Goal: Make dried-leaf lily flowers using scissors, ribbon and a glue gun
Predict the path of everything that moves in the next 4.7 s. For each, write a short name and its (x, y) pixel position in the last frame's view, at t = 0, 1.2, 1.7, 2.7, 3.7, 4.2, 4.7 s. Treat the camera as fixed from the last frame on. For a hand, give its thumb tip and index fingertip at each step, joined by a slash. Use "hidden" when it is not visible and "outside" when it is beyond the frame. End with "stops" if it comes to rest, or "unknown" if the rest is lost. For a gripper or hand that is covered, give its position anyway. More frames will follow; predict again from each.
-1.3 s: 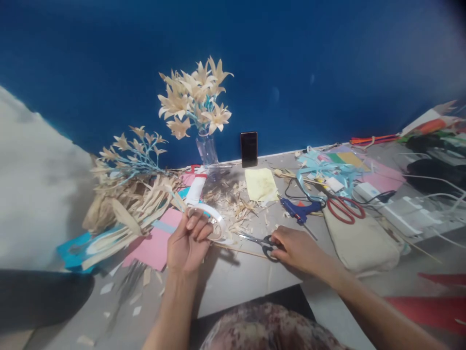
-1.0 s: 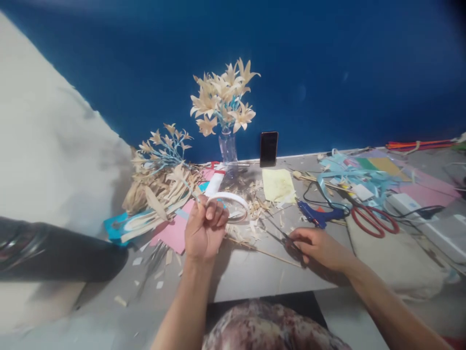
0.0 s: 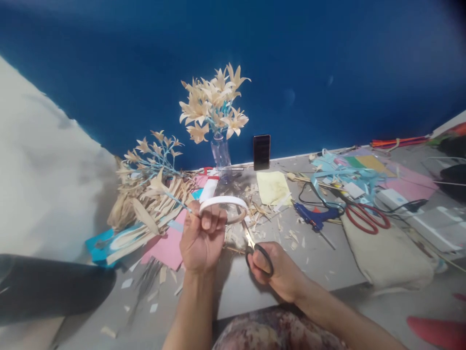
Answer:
black-handled scissors: (254, 250) (280, 262) (297, 246) (277, 226) stops
dried-leaf lily with blue stem: hidden hidden (233, 189) (259, 190) (229, 195) (235, 200) (239, 203)
left hand: (199, 212)/(195, 219) (254, 238)/(252, 243) (243, 215)/(240, 219) (261, 216)/(261, 220) (248, 218)/(243, 222) (250, 229)/(247, 235) (248, 230)/(246, 240)
right hand: (249, 252)/(257, 272) (277, 273)/(296, 271) (300, 256)/(304, 248) (298, 241)/(300, 245) (264, 226)/(267, 232) (266, 240)/(269, 242) (264, 242)/(267, 244)

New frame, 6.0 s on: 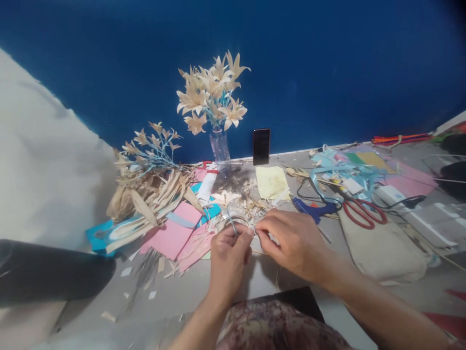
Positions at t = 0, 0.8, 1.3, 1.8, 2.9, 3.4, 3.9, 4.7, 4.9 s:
dried-leaf lily with blue stem: (225, 200) (219, 202) (221, 204) (228, 208) (222, 206) (212, 212) (221, 207) (219, 224) (211, 227)
left hand: (251, 227)/(249, 243) (250, 224)/(243, 238) (250, 227)/(245, 235) (250, 229)/(245, 233) (248, 227)/(244, 231) (248, 230)/(241, 231) (251, 231)/(246, 231) (242, 233)/(240, 232) (248, 240)/(247, 242)
right hand: (260, 231)/(260, 238) (266, 232)/(269, 240) (263, 239)/(260, 245) (257, 243)/(255, 248) (257, 237)/(253, 248) (258, 240)/(254, 251) (258, 242)/(257, 251) (268, 244)/(271, 252) (267, 244)/(270, 252)

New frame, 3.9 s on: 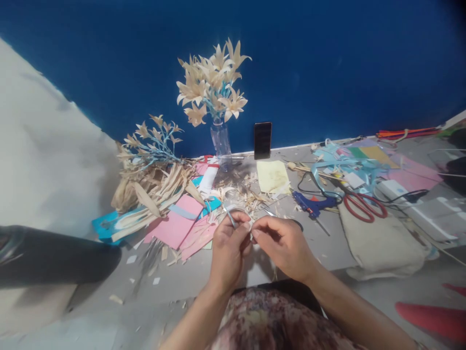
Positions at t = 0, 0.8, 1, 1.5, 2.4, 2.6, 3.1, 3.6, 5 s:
dried-leaf lily with blue stem: (221, 198) (219, 214) (211, 217) (235, 225) (245, 226) (255, 234) (251, 231) (225, 215) (250, 215)
left hand: (250, 221)/(246, 222) (241, 222)/(239, 222) (247, 230)/(246, 232) (249, 234)/(253, 240) (248, 238)/(249, 257) (251, 239)/(253, 257) (248, 238)/(246, 258) (248, 236)/(250, 244) (251, 214)/(254, 225)
right hand: (257, 231)/(256, 240) (267, 234)/(269, 241) (266, 234)/(269, 242) (259, 231)/(262, 245) (262, 238)/(268, 249) (264, 238)/(266, 246) (263, 237)/(268, 247) (260, 237)/(261, 247) (261, 211)/(256, 215)

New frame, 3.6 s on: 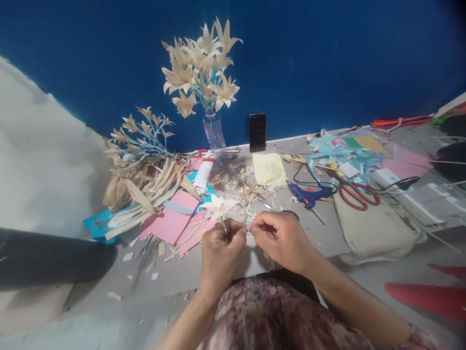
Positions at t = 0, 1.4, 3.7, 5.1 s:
dried-leaf lily with blue stem: (220, 209) (245, 207) (235, 194) (219, 181)
left hand: (243, 229)/(246, 236) (247, 207)/(250, 217) (244, 196)/(245, 203) (242, 192)/(247, 193)
right hand: (255, 229)/(257, 239) (256, 203)/(252, 208) (253, 193)/(249, 198) (251, 191)/(250, 197)

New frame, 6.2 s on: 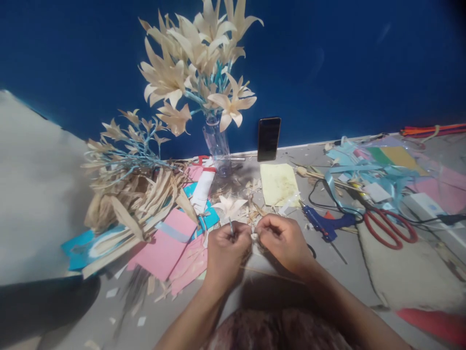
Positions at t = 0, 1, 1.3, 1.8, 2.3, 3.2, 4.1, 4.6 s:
dried-leaf lily with blue stem: (229, 209) (238, 217) (266, 242) (254, 230) (227, 214) (239, 214) (227, 205) (226, 203)
left hand: (249, 230)/(251, 236) (245, 233)/(250, 239) (250, 237)/(259, 241) (246, 234)/(253, 240) (250, 227)/(254, 233) (252, 230)/(254, 236) stops

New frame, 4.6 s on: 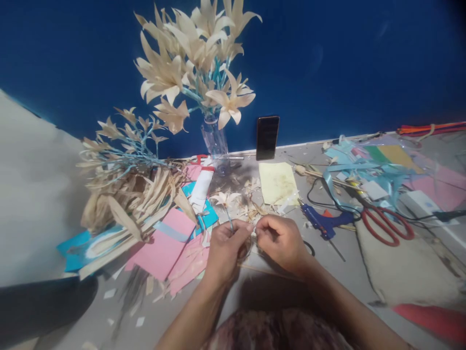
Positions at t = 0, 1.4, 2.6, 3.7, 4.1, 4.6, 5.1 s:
dried-leaf lily with blue stem: (225, 202) (206, 213) (218, 222) (309, 239) (283, 231) (296, 241) (290, 237)
left hand: (253, 225)/(250, 235) (246, 234)/(241, 242) (252, 250)/(253, 256) (304, 315)/(308, 261) (274, 295)/(268, 226) (280, 285)/(286, 270) (275, 272)/(276, 277)
right hand: (262, 231)/(259, 237) (267, 234)/(260, 233) (261, 260)/(260, 255) (308, 257)/(313, 259) (333, 277)/(333, 274) (286, 279)/(288, 277) (279, 273)/(278, 273)

